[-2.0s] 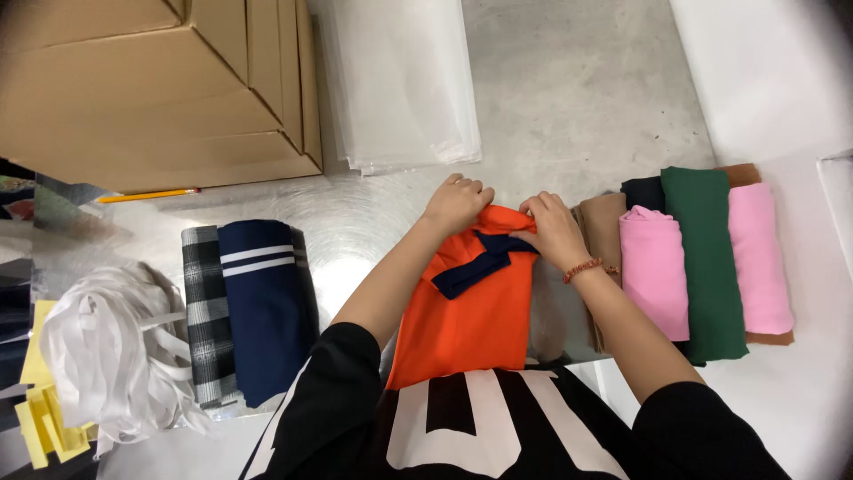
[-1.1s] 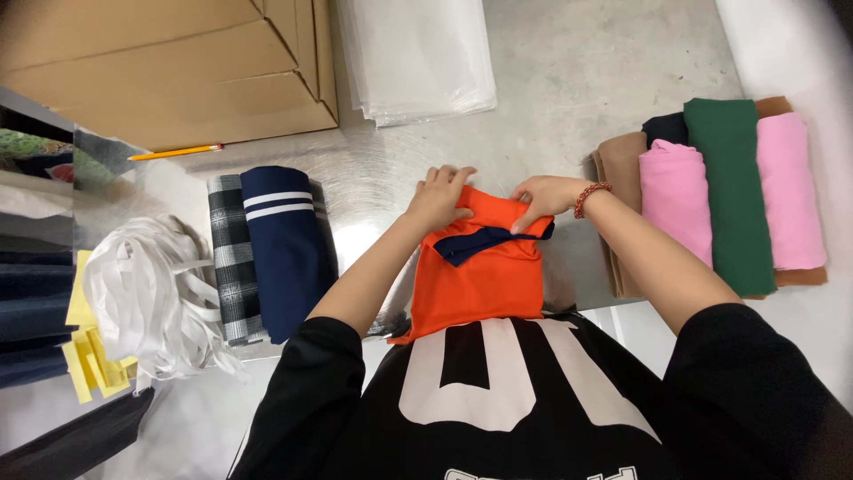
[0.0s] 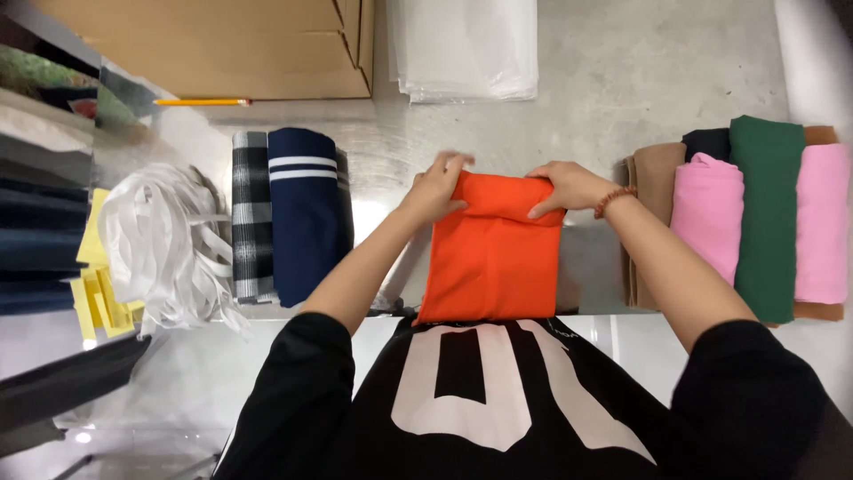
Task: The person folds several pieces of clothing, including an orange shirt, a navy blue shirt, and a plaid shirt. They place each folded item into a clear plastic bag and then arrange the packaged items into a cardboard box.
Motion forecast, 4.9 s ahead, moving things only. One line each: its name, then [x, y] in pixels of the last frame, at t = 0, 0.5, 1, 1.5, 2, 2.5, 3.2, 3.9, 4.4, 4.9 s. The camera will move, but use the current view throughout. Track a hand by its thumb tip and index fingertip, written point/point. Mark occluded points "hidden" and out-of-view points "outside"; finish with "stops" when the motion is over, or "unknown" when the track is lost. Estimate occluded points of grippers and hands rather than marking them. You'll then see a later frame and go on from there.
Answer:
orange shirt: [494, 248] [489, 251] [485, 247] [476, 229] [481, 239] [474, 206] [473, 230] [658, 213] [797, 220] [793, 215]
left hand: [464, 208]/[471, 164] [465, 233]/[456, 215] [443, 200]/[456, 184] [453, 164]/[458, 155] [448, 243]/[447, 238] [449, 229]/[440, 183] [457, 253]/[441, 214] [642, 174]/[621, 126] [795, 175]/[803, 143] [614, 150]/[612, 120]
right hand: [523, 224]/[526, 183] [511, 220]/[519, 174] [512, 217]/[508, 190] [518, 197]/[495, 161] [494, 245]/[488, 201] [484, 230]/[471, 192] [501, 245]/[498, 205] [684, 265]/[750, 240] [807, 268]/outside [751, 219]/[768, 201]

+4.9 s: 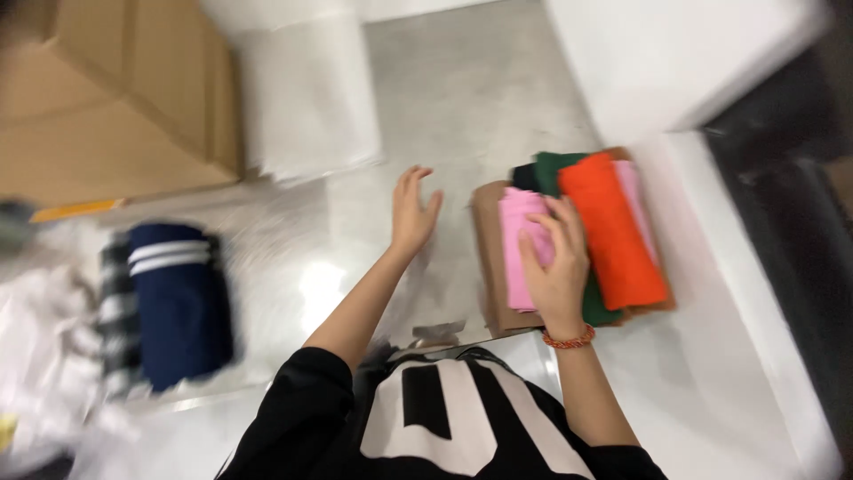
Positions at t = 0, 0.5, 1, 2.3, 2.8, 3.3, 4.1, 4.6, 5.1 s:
clear plastic bag: hidden hidden hidden hidden hidden hidden [312, 89] [343, 147] [327, 158]
left hand: [439, 194]/[430, 170] [279, 319]/[258, 301] [218, 303]/[192, 276] [65, 245]/outside outside unknown
right hand: [522, 234]/[528, 218] [343, 309]/[349, 270] [326, 278]/[330, 250] [165, 213]/[136, 158] outside [162, 109]/[102, 36] [376, 149]/[385, 148] [401, 215]/[417, 199] [359, 217]/[347, 209]

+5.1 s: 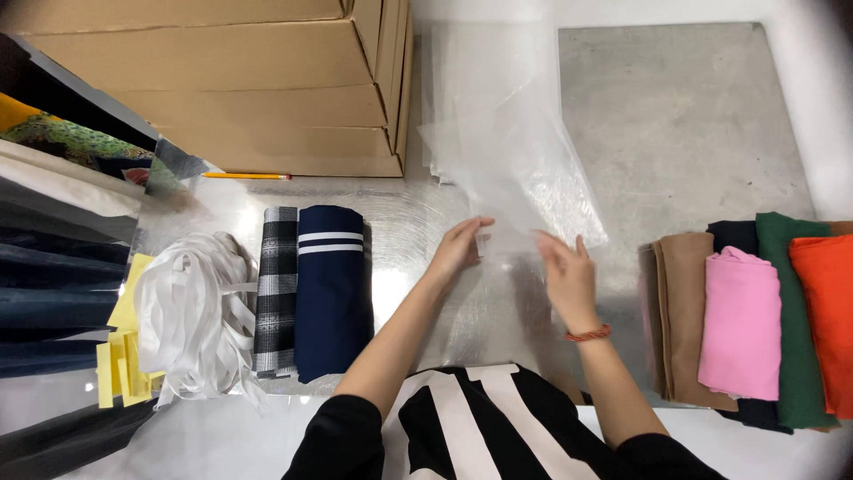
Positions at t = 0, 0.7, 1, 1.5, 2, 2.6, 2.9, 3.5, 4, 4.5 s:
clear plastic bag: [513, 173] [573, 167] [537, 219] [505, 291] [562, 370] [599, 416] [588, 394] [528, 457] [489, 456] [506, 423]
left hand: [484, 223]/[493, 221] [478, 253]/[462, 224] [475, 284]/[443, 254] [485, 351]/[479, 324] [556, 431]/[556, 419] [585, 433]/[588, 431] [522, 415]/[528, 414] [477, 398]/[473, 396] [430, 394]/[425, 406] [448, 385]/[444, 397]
right hand: [541, 245]/[528, 233] [621, 230]/[678, 229] [538, 323]/[547, 311] [538, 368]/[535, 369] [630, 418]/[625, 423] [646, 422]/[641, 433] [654, 415]/[649, 426] [514, 406]/[515, 397] [484, 251]/[512, 197] [486, 228]/[514, 173]

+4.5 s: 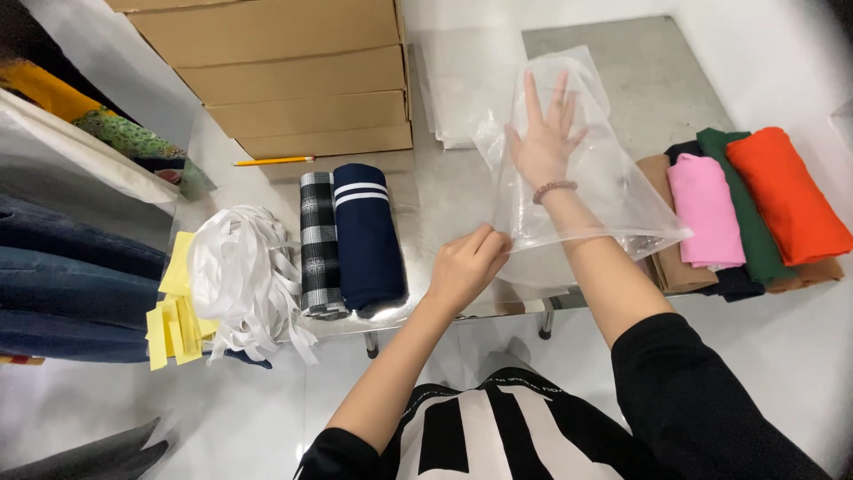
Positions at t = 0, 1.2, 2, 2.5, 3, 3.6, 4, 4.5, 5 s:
navy shirt with white stripes: [369, 237] [381, 232] [463, 246] [574, 267] [585, 287] [566, 315] [551, 319] [544, 240] [519, 229]
clear plastic bag: [573, 160] [511, 212] [545, 209] [545, 209] [545, 209] [545, 201] [561, 195] [529, 195] [522, 232]
left hand: [501, 246]/[501, 249] [393, 241]/[351, 242] [442, 254]/[427, 249] [564, 279]/[537, 255] [481, 283]/[501, 260] [469, 257]/[480, 253] [477, 262]/[506, 241] [494, 282]/[522, 269] [477, 333]/[479, 313]
right hand: [509, 134]/[527, 80] [481, 278]/[476, 277] [515, 231]/[461, 236] [582, 259]/[568, 265] [595, 277]/[585, 279] [571, 318]/[574, 285] [551, 311]/[547, 287] [556, 219]/[568, 225] [521, 227]/[553, 206]

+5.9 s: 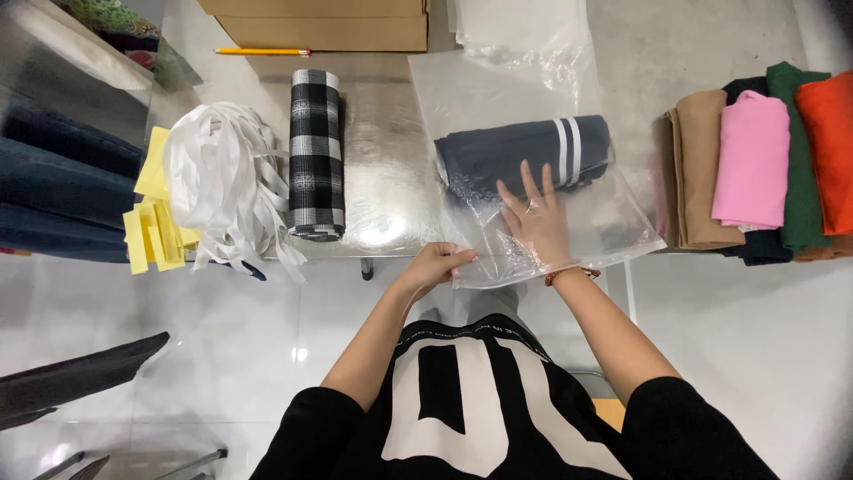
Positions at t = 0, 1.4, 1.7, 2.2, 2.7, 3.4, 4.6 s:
navy shirt with white stripes: [522, 159] [467, 94] stops
clear plastic bag: [530, 167] [477, 180] [476, 179] [470, 169] [470, 169] [470, 169] [465, 159]
left hand: [476, 251]/[470, 261] [412, 233]/[411, 242] [397, 219]/[400, 229] [418, 175]/[405, 149] [448, 165]/[442, 135] [424, 164]/[411, 139] [414, 236]/[404, 205]
right hand: [503, 207]/[493, 182] [524, 234]/[555, 196] [550, 288]/[553, 268] [531, 136]/[535, 108] [483, 143]/[482, 107] [474, 164]/[476, 142] [562, 254]/[570, 254]

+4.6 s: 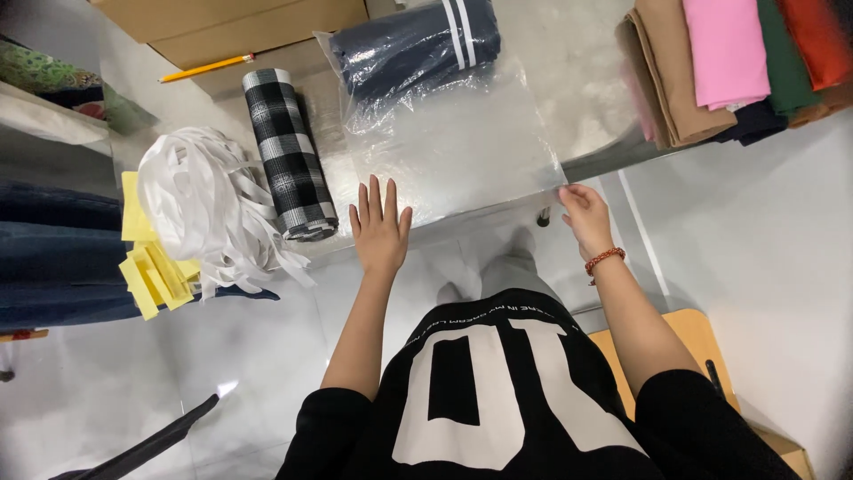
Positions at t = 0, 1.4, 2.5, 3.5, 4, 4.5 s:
navy shirt with white stripes: [414, 51] [414, 51] [414, 51] [411, 11] [444, 95] [444, 95]
clear plastic bag: [440, 120] [459, 149] [443, 119] outside [446, 98] [449, 127]
left hand: [410, 210]/[391, 182] [426, 255]/[431, 262] [365, 162]/[365, 161] outside [363, 163]/[368, 175] [366, 197]/[362, 203]
right hand: [561, 188]/[569, 186] [575, 221]/[571, 233] [557, 129]/[559, 117] outside [556, 110]/[556, 116] [542, 155]/[555, 154]

